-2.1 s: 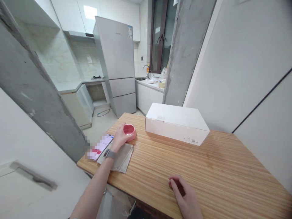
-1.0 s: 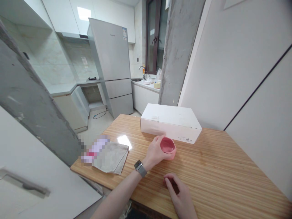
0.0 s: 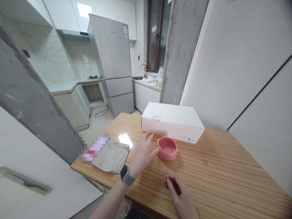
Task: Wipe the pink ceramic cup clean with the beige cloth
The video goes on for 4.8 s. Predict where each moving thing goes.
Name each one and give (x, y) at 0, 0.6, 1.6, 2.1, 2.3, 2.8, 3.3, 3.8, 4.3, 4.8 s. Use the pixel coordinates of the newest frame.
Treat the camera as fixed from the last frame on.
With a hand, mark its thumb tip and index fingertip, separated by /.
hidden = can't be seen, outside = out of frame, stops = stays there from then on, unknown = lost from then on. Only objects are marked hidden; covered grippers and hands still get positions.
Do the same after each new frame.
beige cloth: (111, 157) (110, 154) (162, 181) (206, 180) (225, 179) (182, 145) (183, 145) (177, 145) (173, 143) (167, 145)
left hand: (159, 147)/(154, 134) (120, 161)/(121, 159) (180, 208)/(180, 200) (171, 169)/(167, 139) (169, 166)/(166, 133) (169, 163)/(166, 136) (173, 160)/(167, 134) (159, 135)/(170, 138) (162, 137)/(168, 136) (161, 137)/(167, 136)

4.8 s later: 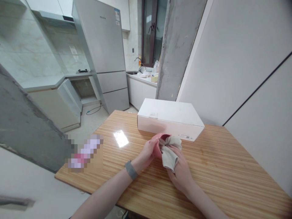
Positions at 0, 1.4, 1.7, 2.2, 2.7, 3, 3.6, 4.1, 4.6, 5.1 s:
left hand: (160, 138)/(166, 136) (156, 134)/(169, 140) (156, 135)/(167, 141) (160, 138)/(166, 140) (156, 135)/(167, 139) (157, 137)/(168, 140) (159, 138)/(166, 144) (160, 140)/(166, 142) (157, 136)/(166, 140) (159, 139)/(170, 143)
right hand: (166, 162)/(163, 148) (165, 167)/(159, 155) (169, 169)/(163, 157) (169, 156)/(164, 152) (166, 165)/(161, 156) (165, 169)/(160, 155) (166, 157)/(162, 151) (165, 161)/(160, 153) (161, 165)/(157, 156) (163, 164)/(160, 156)

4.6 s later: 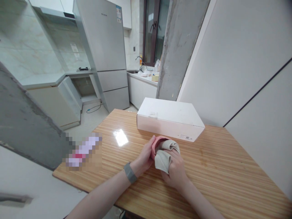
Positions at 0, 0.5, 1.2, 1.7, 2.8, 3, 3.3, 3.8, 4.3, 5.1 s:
pink ceramic cup: (159, 147) (163, 145) (161, 151) (162, 144) (165, 146) (166, 145) (159, 148) (162, 147) (160, 149) (164, 146)
beige cloth: (166, 155) (168, 157) (171, 156) (172, 152) (175, 153) (177, 154) (167, 160) (170, 152) (167, 157) (172, 153)
left hand: (156, 136)/(165, 140) (158, 139)/(170, 143) (159, 139)/(167, 142) (162, 141)/(170, 139) (160, 139)/(173, 140) (160, 140)/(172, 140) (155, 136)/(169, 142) (158, 138)/(172, 142) (158, 139)/(169, 142) (159, 140)/(169, 141)
right hand: (160, 165)/(155, 156) (162, 164)/(158, 155) (166, 164)/(163, 161) (167, 158)/(162, 151) (169, 156)/(164, 150) (173, 162)/(166, 153) (163, 170)/(157, 158) (163, 156)/(159, 149) (163, 166)/(156, 156) (167, 158)/(161, 150)

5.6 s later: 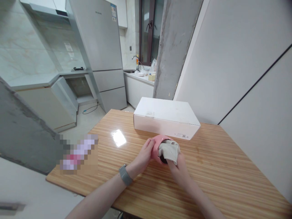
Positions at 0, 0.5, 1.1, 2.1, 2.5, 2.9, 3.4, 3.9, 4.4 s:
pink ceramic cup: (160, 148) (161, 151) (162, 154) (161, 145) (165, 149) (163, 151) (160, 146) (156, 143) (163, 147)
beige cloth: (170, 151) (188, 139) (172, 142) (176, 144) (180, 143) (178, 142) (176, 143) (174, 144) (182, 143)
left hand: (155, 138)/(161, 140) (152, 137)/(162, 140) (152, 139)/(162, 144) (153, 137)/(162, 134) (159, 149)/(164, 143) (161, 156)/(164, 141) (160, 152)/(158, 133) (155, 143)/(155, 132) (157, 147)/(157, 135)
right hand: (164, 154)/(158, 150) (193, 137)/(188, 132) (172, 142)/(166, 138) (172, 145)/(168, 143) (178, 144)/(171, 142) (176, 143)/(173, 138) (176, 145)/(172, 137) (175, 145)/(171, 138) (183, 141)/(177, 139)

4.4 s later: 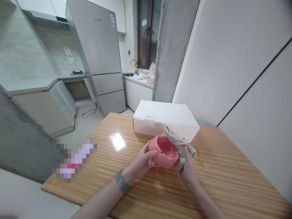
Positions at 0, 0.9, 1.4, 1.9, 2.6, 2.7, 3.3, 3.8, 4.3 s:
pink ceramic cup: (163, 151) (162, 152) (163, 151) (161, 152) (164, 154) (163, 154) (163, 155) stops
left hand: (156, 151)/(157, 138) (163, 159)/(155, 138) (154, 144)/(156, 138) (152, 143)/(161, 141) (155, 146)/(158, 140) (154, 146)/(160, 142) (154, 144)/(165, 147) stops

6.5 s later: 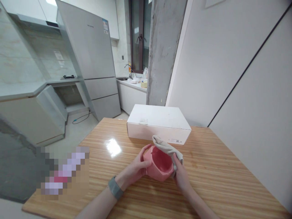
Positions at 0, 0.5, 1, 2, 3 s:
pink ceramic cup: (159, 163) (157, 158) (158, 157) (155, 155) (157, 157)
left hand: (151, 161)/(153, 146) (154, 165)/(151, 144) (152, 157)/(151, 142) (156, 161)/(148, 140) (160, 171)/(152, 142)

